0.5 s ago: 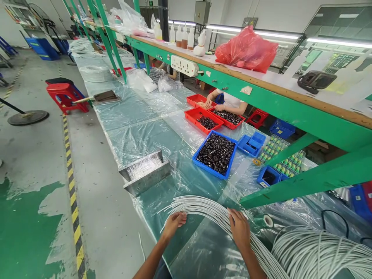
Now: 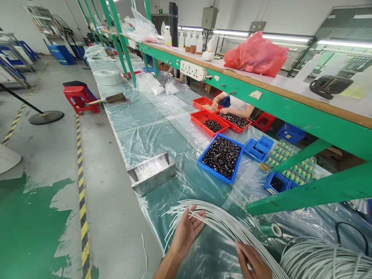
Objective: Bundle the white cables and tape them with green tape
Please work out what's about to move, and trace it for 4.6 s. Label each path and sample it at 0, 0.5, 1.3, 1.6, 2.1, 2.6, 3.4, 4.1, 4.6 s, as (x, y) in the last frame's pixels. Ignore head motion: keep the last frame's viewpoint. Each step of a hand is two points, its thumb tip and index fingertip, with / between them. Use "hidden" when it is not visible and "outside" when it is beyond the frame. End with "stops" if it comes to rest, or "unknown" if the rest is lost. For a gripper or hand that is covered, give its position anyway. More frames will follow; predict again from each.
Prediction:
small bunch of white cables: (224, 232) (192, 278) (174, 267) (216, 257) outside outside outside outside outside
left hand: (189, 206)/(196, 206) (190, 230)/(199, 247) (170, 236)/(170, 259) unknown

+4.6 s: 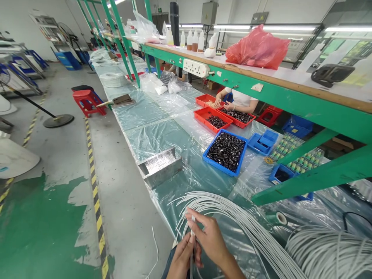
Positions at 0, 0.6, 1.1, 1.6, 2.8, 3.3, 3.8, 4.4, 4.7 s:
small bunch of white cables: (192, 263) (186, 271) (188, 267) (195, 262) (241, 266) (237, 261) (228, 254) (208, 274) (208, 272)
left hand: (196, 234)/(201, 243) (181, 234)/(184, 245) (178, 228)/(185, 232) (186, 223)/(192, 223) (164, 201)/(158, 202) (165, 196)/(160, 196) (171, 209)/(171, 210) (180, 225)/(181, 235) (174, 226)/(176, 235)
right hand: (190, 220)/(186, 208) (199, 214)/(195, 214) (203, 219)/(203, 223) (203, 241)/(202, 243) outside unknown

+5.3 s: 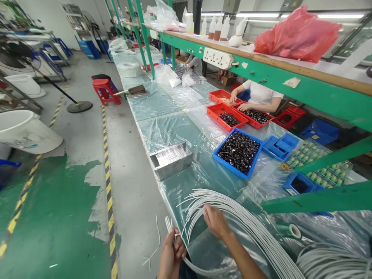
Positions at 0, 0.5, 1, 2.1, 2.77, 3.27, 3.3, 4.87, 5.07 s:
small bunch of white cables: (206, 272) (194, 255) (199, 262) (207, 258) (209, 255) (210, 254) (210, 254) hidden hidden
left hand: (175, 224)/(178, 233) (175, 221)/(183, 215) (183, 223)/(192, 235) (198, 234)/(206, 239) (207, 244)/(213, 239) (214, 249)/(217, 242) (214, 249)/(217, 242) unknown
right hand: (205, 211)/(202, 212) (199, 234)/(195, 236) (208, 223)/(208, 210) (208, 232)/(200, 215) (204, 230)/(197, 237) (207, 239)/(194, 236) (207, 240)/(193, 233) unknown

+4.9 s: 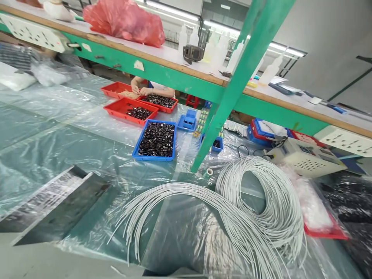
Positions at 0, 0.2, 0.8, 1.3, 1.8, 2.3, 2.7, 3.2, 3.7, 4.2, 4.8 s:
large bundle of loose white cables: (224, 209) (224, 209) (224, 209) (179, 198) (181, 186) (173, 190) stops
small bunch of white cables: hidden hidden (157, 270) outside outside outside outside outside outside outside outside

